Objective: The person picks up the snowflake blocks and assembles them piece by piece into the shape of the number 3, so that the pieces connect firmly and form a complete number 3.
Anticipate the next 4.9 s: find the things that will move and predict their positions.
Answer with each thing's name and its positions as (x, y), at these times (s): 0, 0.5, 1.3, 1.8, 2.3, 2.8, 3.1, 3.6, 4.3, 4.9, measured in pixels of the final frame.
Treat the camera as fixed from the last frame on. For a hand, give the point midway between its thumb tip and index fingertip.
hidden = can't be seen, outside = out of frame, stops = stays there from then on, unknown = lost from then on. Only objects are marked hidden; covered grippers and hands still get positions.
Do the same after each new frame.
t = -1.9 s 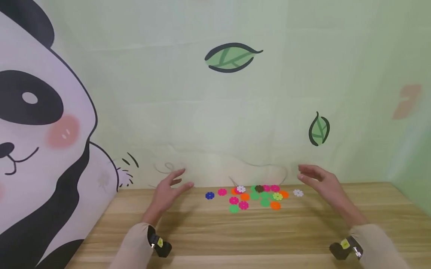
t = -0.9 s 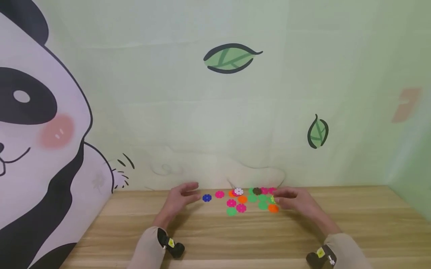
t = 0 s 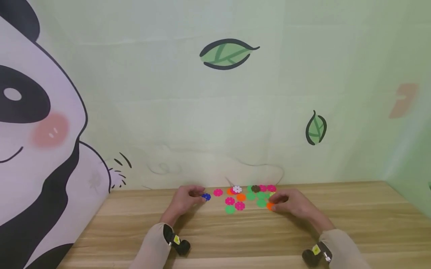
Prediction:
blue snowflake block: (206, 197) (208, 199) (208, 196) (220, 195) (229, 196) (232, 196) (233, 196) (235, 196) (234, 198) (233, 193)
orange snowflake block: (271, 206) (271, 207) (269, 200) (259, 194) (249, 193) (246, 193) (245, 193) (244, 195) (243, 196) (241, 193)
left hand: (204, 191) (205, 193) (205, 192) (218, 189) (225, 189) (228, 189) stops
right hand: (264, 199) (264, 201) (264, 196) (255, 190) (247, 189) (243, 190) (243, 190) (242, 192) stops

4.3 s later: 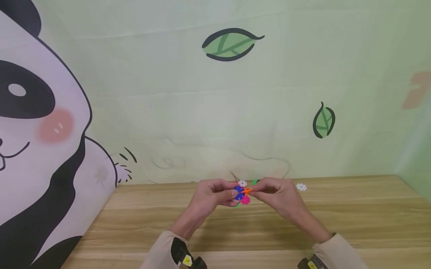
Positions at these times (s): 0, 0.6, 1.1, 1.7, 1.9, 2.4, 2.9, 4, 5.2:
blue snowflake block: (238, 193) (237, 188) (232, 184) (228, 185) (227, 184) (227, 185) (227, 186) (231, 189) (236, 194)
orange snowflake block: (247, 191) (245, 188) (240, 191) (235, 191) (233, 191) (233, 193) (232, 194) (233, 199) (234, 204)
pink snowflake block: (245, 200) (245, 200) (245, 200) (245, 200) (245, 200) (244, 200) (245, 201) (243, 183) (242, 187)
left hand: (234, 185) (233, 182) (227, 179) (224, 180) (223, 181) (223, 181) (222, 180) (227, 183) (231, 186)
right hand: (245, 188) (243, 186) (238, 189) (240, 185) (239, 189) (238, 194) (241, 194) (243, 179) (239, 183)

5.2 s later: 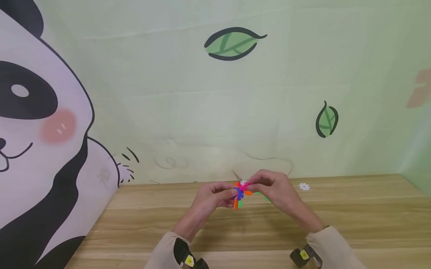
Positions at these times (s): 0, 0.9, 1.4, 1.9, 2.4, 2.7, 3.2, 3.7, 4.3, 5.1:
blue snowflake block: (239, 194) (240, 195) (238, 198) (228, 198) (226, 200) (228, 201) (229, 203) (230, 202) (233, 203) (234, 202)
orange snowflake block: (236, 204) (238, 205) (244, 207) (233, 207) (232, 208) (232, 210) (234, 212) stops
pink snowflake block: (244, 187) (244, 187) (239, 188) (227, 191) (226, 192) (228, 193) (231, 195) (232, 193) (236, 194) (238, 194)
pink snowflake block: (238, 195) (238, 195) (238, 195) (238, 195) (238, 195) (236, 195) (239, 197) (244, 188) (245, 184) (243, 187)
left hand: (233, 186) (235, 186) (233, 188) (224, 189) (222, 191) (223, 192) (225, 195) (226, 193) (229, 193) (230, 192)
right hand: (242, 183) (241, 183) (235, 182) (239, 179) (234, 188) (233, 190) (236, 191) (241, 182) (243, 177) (240, 179)

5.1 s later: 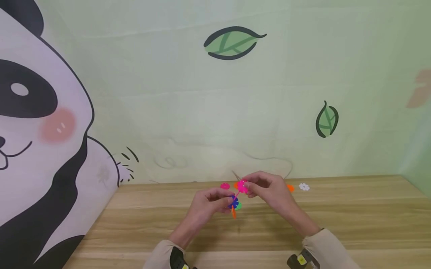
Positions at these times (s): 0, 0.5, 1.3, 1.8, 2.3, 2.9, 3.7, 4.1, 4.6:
blue snowflake block: (233, 202) (232, 202) (236, 209) (233, 213) (221, 208) (217, 206) (218, 207) (219, 208) (223, 211)
orange snowflake block: (234, 213) (231, 213) (241, 216) (241, 220) (229, 215) (224, 212) (225, 214) (227, 214) (230, 218)
pink snowflake block: (237, 194) (236, 194) (237, 201) (233, 205) (221, 200) (216, 198) (217, 199) (218, 199) (222, 203)
pink snowflake block: (242, 187) (241, 188) (238, 192) (233, 196) (220, 191) (215, 190) (217, 191) (217, 191) (221, 194)
left hand: (230, 192) (229, 192) (231, 193) (227, 190) (217, 186) (213, 184) (213, 186) (214, 186) (218, 187)
right hand: (239, 179) (238, 183) (236, 185) (234, 187) (238, 178) (228, 179) (222, 185) (227, 187) (231, 183)

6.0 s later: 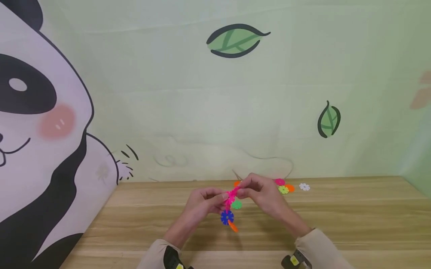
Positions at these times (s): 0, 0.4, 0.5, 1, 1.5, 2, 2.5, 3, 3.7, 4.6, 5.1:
blue snowflake block: (227, 217) (227, 218) (228, 218) (240, 219) (239, 220) (240, 218) (240, 218) (238, 218) (239, 219) (237, 221) (235, 223)
orange snowflake block: (233, 226) (233, 227) (234, 227) (249, 225) (249, 225) (250, 222) (251, 221) (248, 223) (249, 224) (247, 228) (244, 231)
pink snowflake block: (228, 208) (228, 208) (229, 208) (236, 212) (235, 212) (236, 210) (236, 211) (234, 211) (235, 212) stops
orange snowflake block: hidden hidden hidden hidden hidden (251, 193) (250, 192) (251, 193) (246, 181) (242, 183) (240, 187)
right hand: (234, 186) (234, 187) (234, 186) (231, 186) (236, 183) (245, 183) (244, 188) (248, 186) (243, 175) (239, 177) (237, 180)

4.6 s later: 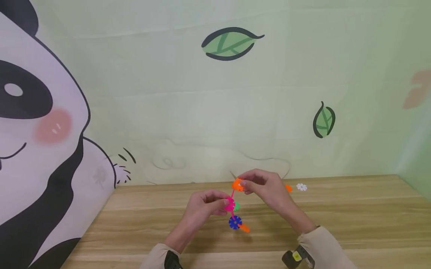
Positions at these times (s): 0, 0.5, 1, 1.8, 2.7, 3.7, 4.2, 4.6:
orange snowflake block: (244, 229) (242, 232) (238, 234) (247, 224) stops
pink snowflake block: (233, 194) (234, 196) (233, 198) (233, 198) (229, 202) stops
orange snowflake block: (239, 185) (237, 188) (237, 191) (234, 189) (229, 194) stops

